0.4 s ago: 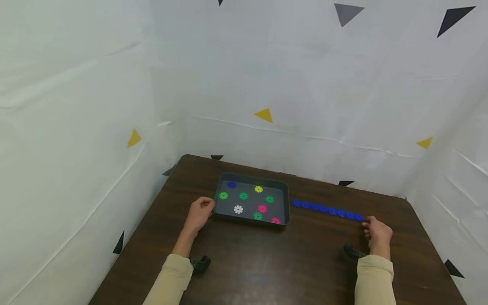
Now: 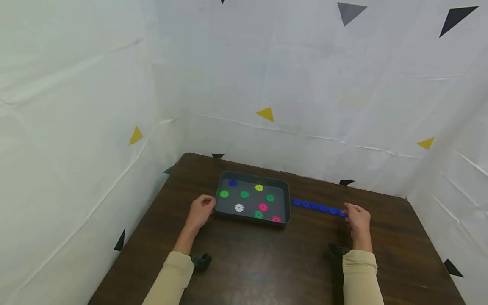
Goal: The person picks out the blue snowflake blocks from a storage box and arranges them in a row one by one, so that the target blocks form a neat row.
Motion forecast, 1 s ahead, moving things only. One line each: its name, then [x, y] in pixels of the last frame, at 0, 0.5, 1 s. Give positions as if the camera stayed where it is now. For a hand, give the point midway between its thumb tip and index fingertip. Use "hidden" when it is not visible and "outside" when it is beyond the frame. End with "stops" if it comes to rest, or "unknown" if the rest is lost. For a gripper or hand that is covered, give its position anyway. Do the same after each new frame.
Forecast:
right hand: [341, 203] [294, 183] [257, 184]

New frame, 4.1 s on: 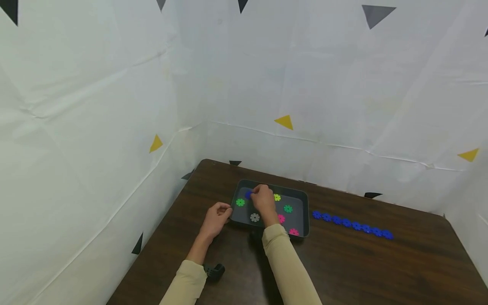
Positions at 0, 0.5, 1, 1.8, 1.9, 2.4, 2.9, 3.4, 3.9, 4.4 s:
blue snowflake block: [249, 194] [252, 195] [260, 194] [287, 201] [292, 200] [323, 203] [348, 213] [385, 229] [393, 234] [398, 234]
right hand: [254, 191] [258, 193] [266, 194] [291, 199] [297, 199] [326, 203] [349, 212] [384, 228] [391, 232] [397, 232]

